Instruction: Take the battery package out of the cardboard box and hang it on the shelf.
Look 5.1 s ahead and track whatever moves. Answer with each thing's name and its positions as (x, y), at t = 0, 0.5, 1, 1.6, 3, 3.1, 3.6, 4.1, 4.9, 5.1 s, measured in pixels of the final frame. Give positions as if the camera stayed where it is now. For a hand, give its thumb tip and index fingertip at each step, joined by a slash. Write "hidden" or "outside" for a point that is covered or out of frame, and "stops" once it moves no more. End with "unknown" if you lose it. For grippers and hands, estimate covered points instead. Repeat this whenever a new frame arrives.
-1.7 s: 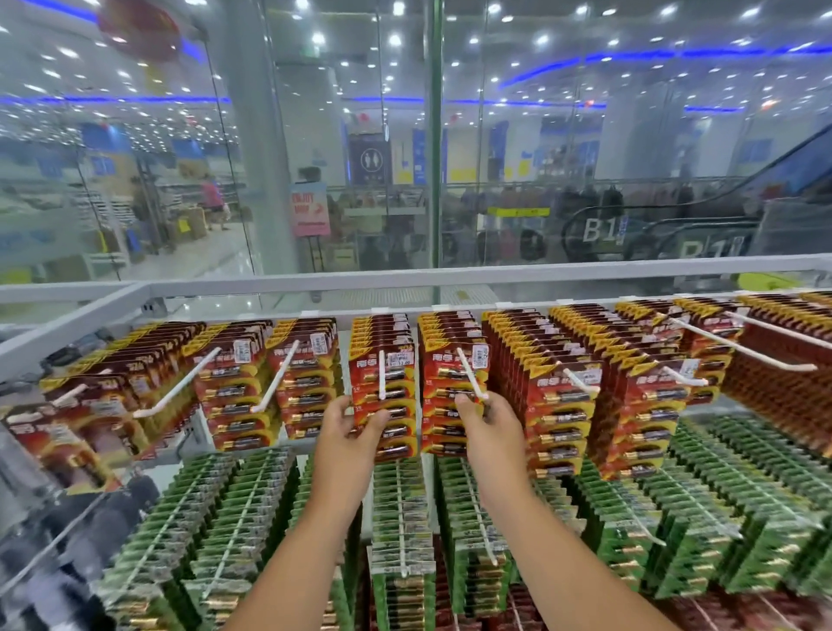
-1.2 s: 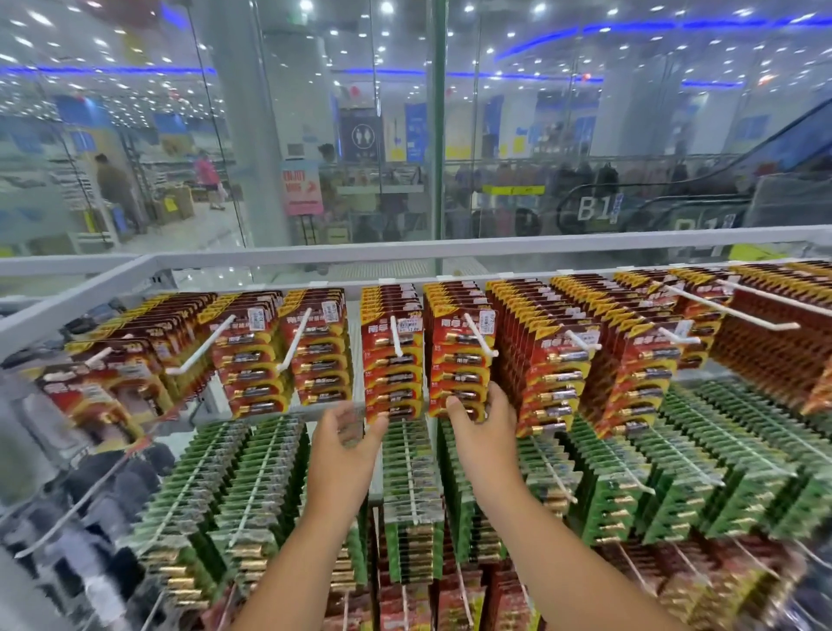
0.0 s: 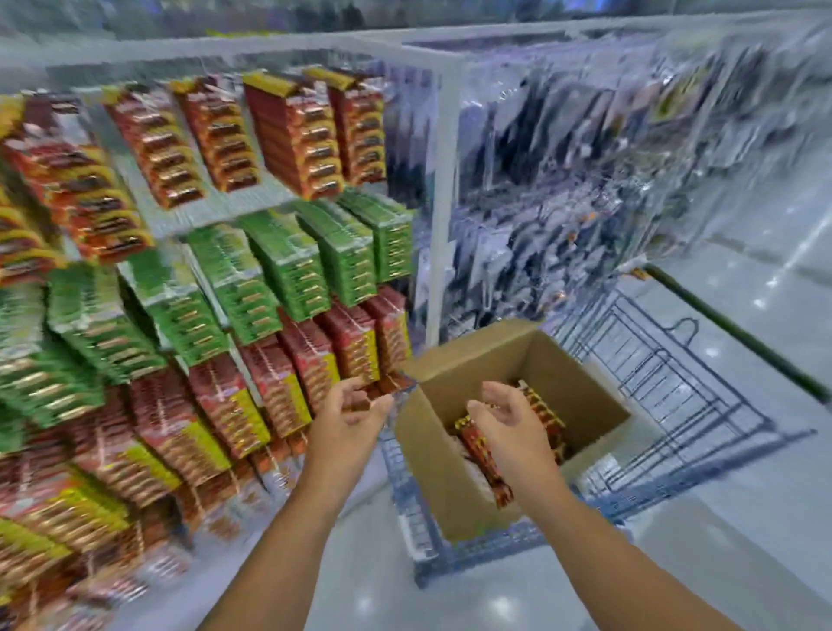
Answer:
red and yellow battery pack: hidden hidden (458, 411) (442, 452) (459, 447) (465, 433) (438, 367) (331, 401) outside outside
red and yellow battery pack: hidden hidden (505, 403) (491, 432) (499, 415) (502, 404) (496, 334) (430, 315) outside outside
left hand: (386, 396)/(367, 381) (473, 376)/(456, 369) (476, 399)/(454, 403) (463, 453)/(438, 455) (461, 449)/(450, 444) (466, 434)/(451, 429) (442, 364)/(424, 360) (337, 396)/(306, 383) outside outside
right hand: (470, 406)/(478, 391) (535, 390)/(540, 382) (514, 402)/(514, 400) (491, 434)/(499, 427) (494, 408)/(490, 408) (500, 395)/(495, 396) (496, 320)/(488, 327) (428, 292)/(414, 299) outside outside

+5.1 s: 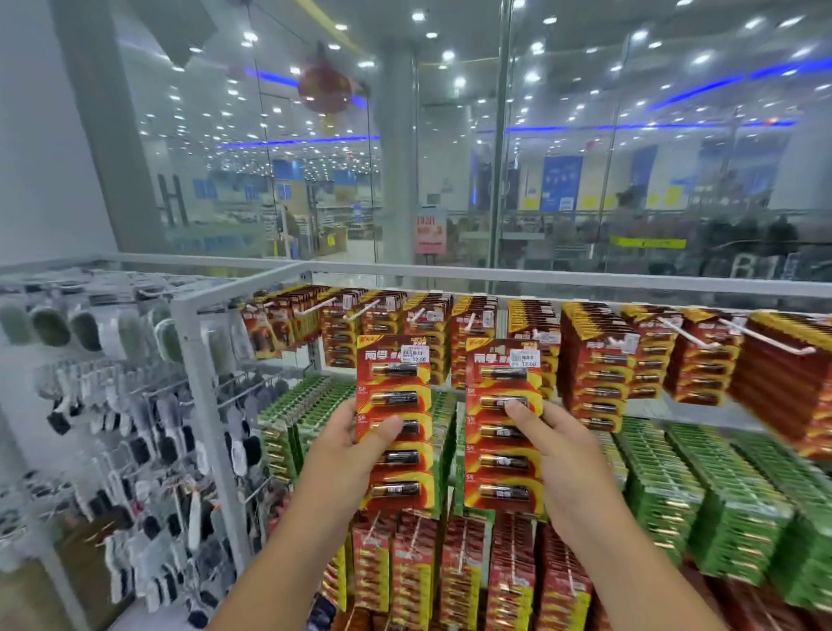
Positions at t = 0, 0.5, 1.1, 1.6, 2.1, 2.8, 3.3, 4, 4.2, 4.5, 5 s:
red and yellow battery pack: (395, 423) (401, 374) (403, 376) (414, 362) (422, 353) stops
red and yellow battery pack: (503, 427) (467, 383) (459, 385) (464, 365) (467, 358) stops
left hand: (398, 410)/(390, 390) (403, 363)/(399, 351) (401, 363)/(402, 354) (417, 350)/(414, 346) (425, 350)/(411, 344) (422, 394)/(417, 384) (680, 604)/(655, 570) outside outside outside outside
right hand: (508, 397)/(497, 396) (471, 359)/(465, 359) (460, 361)/(454, 364) (467, 347)/(471, 348) (466, 350)/(470, 352) (471, 405)/(499, 402) outside outside outside outside outside

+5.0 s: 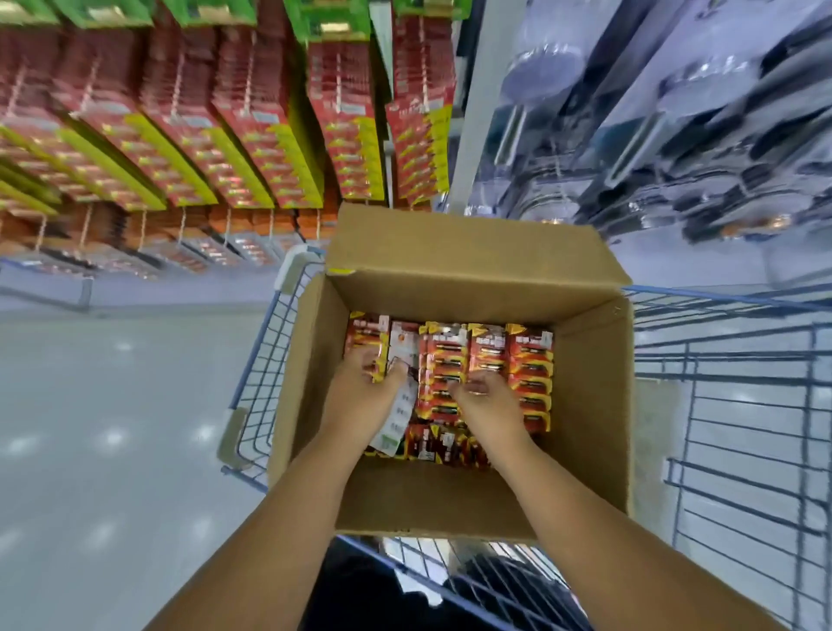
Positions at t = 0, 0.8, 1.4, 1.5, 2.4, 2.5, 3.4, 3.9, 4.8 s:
red and yellow battery pack: (367, 349) (365, 354) (365, 358) (367, 362) (348, 371) (321, 360) hidden hidden hidden
left hand: (403, 358)/(380, 346) (382, 381)/(343, 353) (387, 384)/(341, 355) (391, 381)/(338, 353) (355, 364)/(345, 343) (331, 357)/(323, 327) unknown
right hand: (452, 379)/(467, 372) (418, 369)/(460, 362) (418, 365)/(443, 354) (419, 365)/(440, 356) (434, 360)/(439, 347) (432, 354)/(435, 338) unknown

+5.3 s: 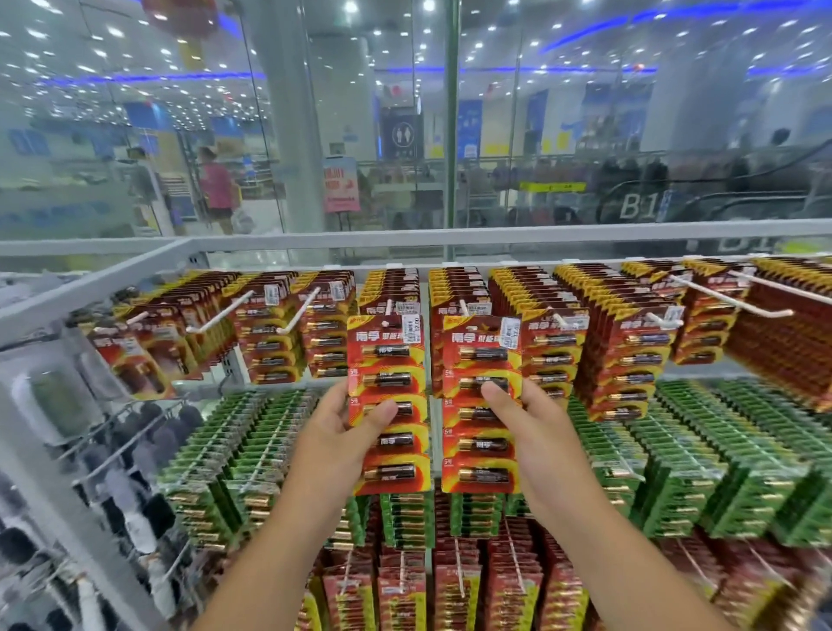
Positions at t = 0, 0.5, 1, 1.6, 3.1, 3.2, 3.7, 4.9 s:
red and yellow battery pack: (389, 403) (389, 372) (392, 353) (392, 341) stops
red and yellow battery pack: (481, 403) (467, 373) (462, 356) (464, 341) stops
left hand: (393, 402)/(381, 377) (400, 364)/(382, 356) (387, 365)/(376, 361) (432, 459)/(421, 431) outside outside outside outside
right hand: (485, 378)/(472, 372) (462, 351)/(463, 351) (463, 359)/(469, 361) (518, 483)/(539, 465) outside outside outside outside

